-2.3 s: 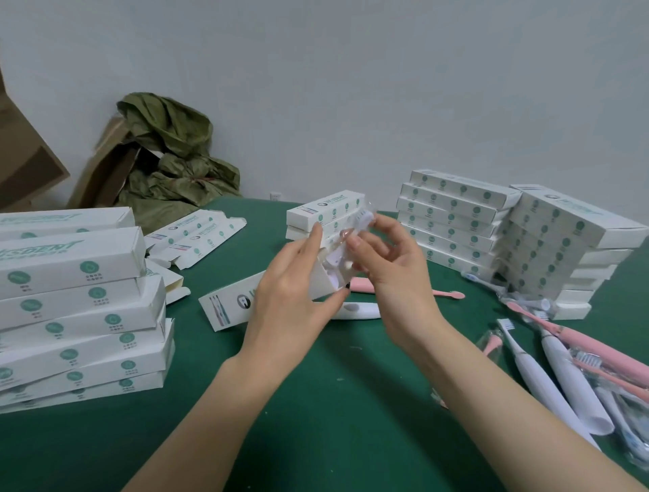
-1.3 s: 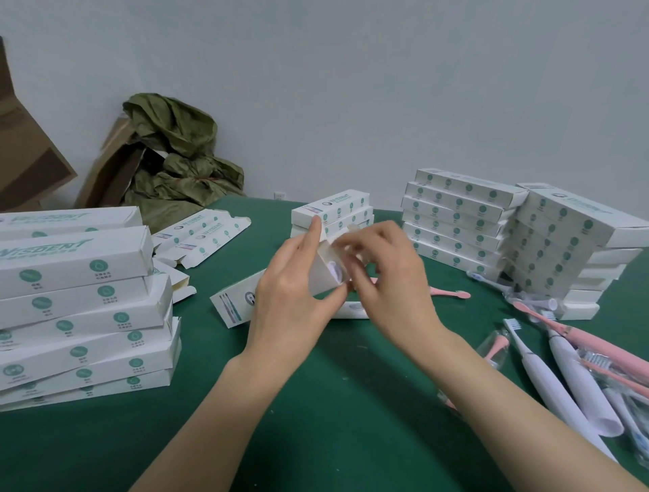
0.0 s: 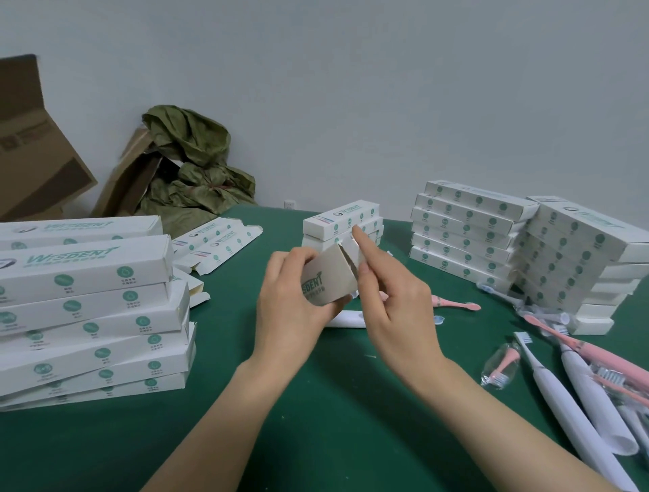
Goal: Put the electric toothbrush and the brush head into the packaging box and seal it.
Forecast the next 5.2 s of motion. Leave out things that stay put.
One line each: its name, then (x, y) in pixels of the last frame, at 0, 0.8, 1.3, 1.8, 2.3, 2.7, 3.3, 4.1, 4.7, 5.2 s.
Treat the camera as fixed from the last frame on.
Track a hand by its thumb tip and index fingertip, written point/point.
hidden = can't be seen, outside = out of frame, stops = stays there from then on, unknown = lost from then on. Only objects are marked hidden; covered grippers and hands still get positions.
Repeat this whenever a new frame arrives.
white toothbrush packaging box: (322, 279) (326, 284) (354, 173) (357, 185) (355, 194) stops
white toothbrush packaging box: (189, 287) (189, 287) (189, 287) (189, 287) (189, 287) (207, 288) (238, 289) (267, 320) (329, 292) (391, 249)
left hand: (351, 294)/(326, 259) (364, 311)/(331, 240) (342, 211)/(318, 187) (361, 211)/(344, 196) (308, 164)/(304, 162) (234, 291)/(199, 263) (282, 309)/(283, 295) (320, 352)/(327, 307) (377, 266)/(376, 269) (328, 303)/(337, 253)
right hand: (365, 265)/(354, 226) (381, 254)/(374, 227) (404, 303)/(394, 298) (385, 305)/(383, 306) (393, 307)/(391, 311) (391, 319)/(387, 320) (390, 315)/(386, 314) (381, 293)/(371, 292) (384, 257)/(373, 239) (460, 244)/(453, 243)

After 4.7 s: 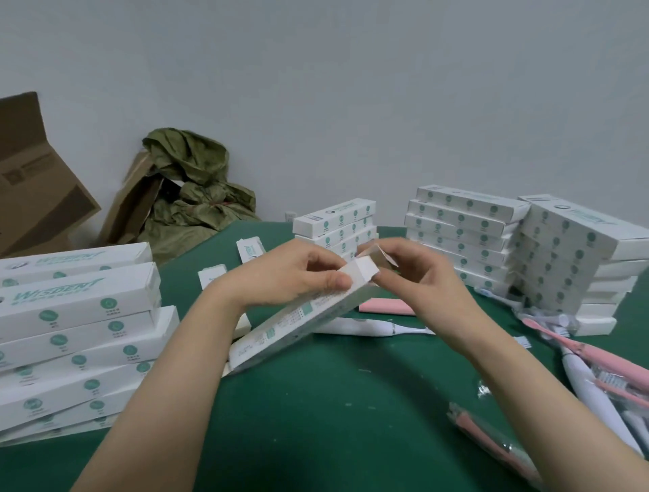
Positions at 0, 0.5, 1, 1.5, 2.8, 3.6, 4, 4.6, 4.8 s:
white toothbrush packaging box: (302, 314) (373, 263) (332, 218) (360, 255) (360, 266) (386, 216) (376, 258) (375, 265) (368, 264)
left hand: (360, 281)/(363, 282) (319, 319)/(326, 267) (289, 190)/(271, 171) (397, 261)/(382, 251) (385, 284)/(383, 255) (353, 216)/(324, 197) (410, 279)/(407, 210) (410, 251)/(395, 250) (414, 278)/(392, 244)
right hand: (369, 271)/(356, 253) (451, 250)/(443, 251) (402, 267)/(388, 289) (399, 229)/(360, 240) (388, 251)/(386, 219) (456, 230)/(441, 240) (408, 228)/(381, 258) (409, 232)/(386, 260) (407, 234)/(387, 268)

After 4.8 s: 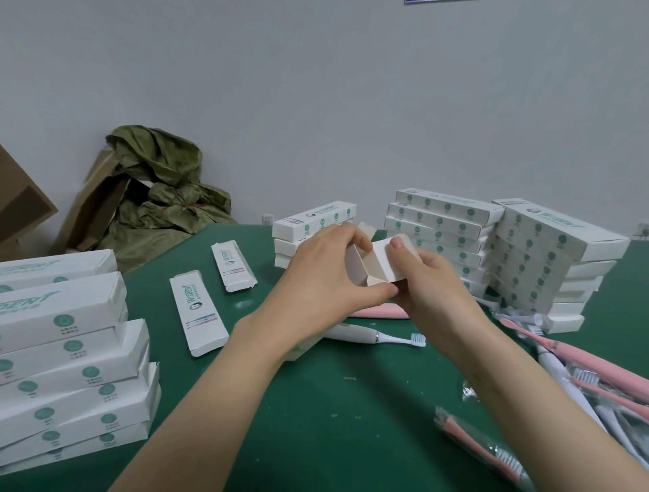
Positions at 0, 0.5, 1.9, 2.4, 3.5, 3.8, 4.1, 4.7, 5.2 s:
white toothbrush packaging box: (355, 274) (258, 288) (275, 303) (268, 294) (283, 309) (293, 298) (302, 294) (310, 296) (316, 296)
white electric toothbrush: (363, 335) (343, 332) hidden hidden hidden hidden hidden hidden hidden
wrapped white brush head: hidden (345, 277) (345, 277) (341, 276) (367, 253) (365, 247) (353, 254) hidden hidden
left hand: (399, 286)/(376, 251) (307, 267)/(299, 237) (328, 268)/(312, 238) (312, 271)/(301, 239) (362, 299)/(350, 258) (368, 292)/(355, 240) (364, 291)/(350, 232) (372, 299)/(358, 241) (373, 298)/(359, 238)
right hand: (390, 240)/(370, 275) (331, 317)/(333, 310) (407, 230)/(399, 232) (356, 271)/(340, 276) (383, 245)/(379, 248) (375, 246)/(382, 249) (354, 255)/(365, 234) (474, 276)/(458, 277) (487, 323)/(481, 316)

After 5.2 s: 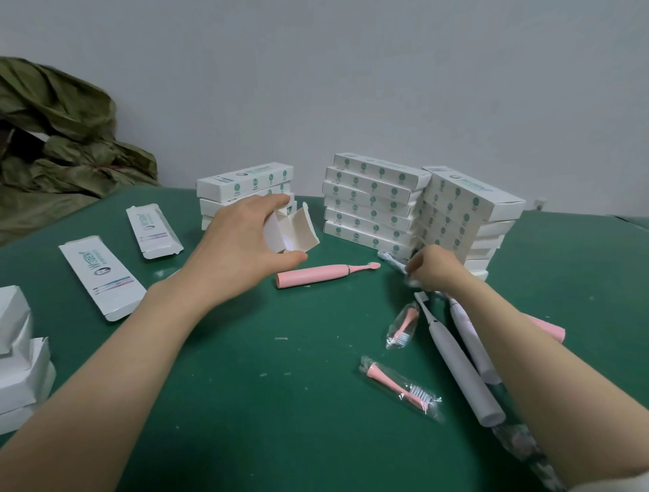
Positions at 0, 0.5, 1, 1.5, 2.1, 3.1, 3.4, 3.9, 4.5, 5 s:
white toothbrush packaging box: (243, 254) (240, 251) (236, 251) (239, 205) (263, 206) (263, 193) (278, 218) (277, 228) (247, 120) (258, 147)
wrapped white brush head: (414, 281) (388, 276) (353, 229) (304, 178) hidden hidden hidden hidden hidden hidden
left hand: (304, 254)/(290, 194) (304, 253)/(291, 194) (307, 259)/(294, 196) (301, 230)/(274, 166) (319, 231)/(290, 169) (309, 207)/(301, 188) (310, 256)/(290, 213) (311, 252)/(293, 203) (266, 161)/(237, 141) (269, 173)/(245, 157)
right hand: (411, 279)/(407, 274) (392, 283)/(373, 270) (362, 204)/(361, 211) (321, 177)/(331, 175) (301, 186)/(291, 180) (301, 183)/(281, 162) (322, 186)/(312, 158) (308, 198)/(309, 172) (345, 268)/(337, 271) (330, 276)/(330, 282)

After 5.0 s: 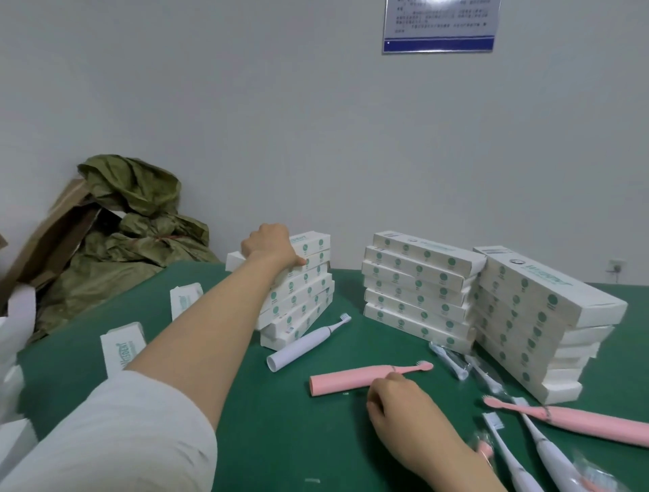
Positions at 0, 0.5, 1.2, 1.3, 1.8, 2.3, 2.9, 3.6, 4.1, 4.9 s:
white toothbrush packaging box: (292, 248) (287, 252) (249, 275) stops
white toothbrush packaging box: (124, 350) (123, 354) (122, 361) (127, 361) (246, 440) (273, 428) (266, 359) (256, 394) (262, 383) (286, 303)
left hand: (305, 261)/(282, 246) (295, 262)/(270, 247) (188, 373)/(158, 357) (178, 393)/(154, 373) (290, 479)/(283, 437) (196, 342)/(239, 348) (183, 243)/(255, 249) (219, 260)/(224, 268) (237, 268)/(276, 282) (343, 325)/(291, 267)
right hand: (372, 387)/(373, 393) (370, 390)/(370, 397) (363, 406)/(367, 410) (366, 405)/(366, 409) (261, 425)/(260, 469) (299, 434)/(265, 437) (290, 384)/(270, 389) (254, 413)/(255, 409) (262, 398)/(251, 395) (388, 280)/(347, 277)

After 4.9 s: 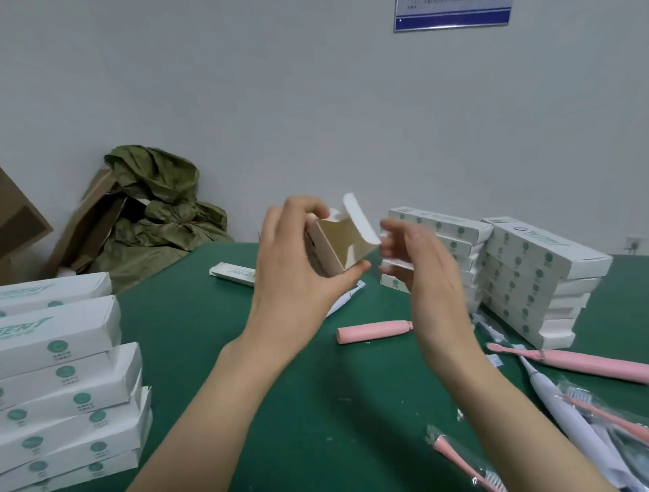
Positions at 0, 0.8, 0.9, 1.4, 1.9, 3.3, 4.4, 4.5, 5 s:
white toothbrush packaging box: (330, 249) (339, 284) (339, 284) (315, 259) (344, 299) (280, 320) (306, 323) (309, 330) (317, 338)
wrapped pink brush head: (467, 462) (467, 462) (467, 462) (467, 462) (467, 462) (467, 462) (467, 462) (467, 462) (434, 365)
left hand: (373, 264)/(336, 218) (371, 302)/(355, 289) (369, 298)/(351, 292) (332, 233)/(300, 196) (351, 264)/(326, 213) (331, 304)/(326, 269) (365, 297)/(353, 264) (360, 305)/(352, 270) (377, 332)/(371, 296)
right hand: (408, 228)/(376, 228) (364, 268)/(354, 230) (356, 267)/(353, 231) (401, 259)/(397, 272) (385, 264)/(396, 266) (366, 336)/(356, 328) (371, 278)/(369, 278) (398, 301)/(404, 309) (403, 330)/(389, 339)

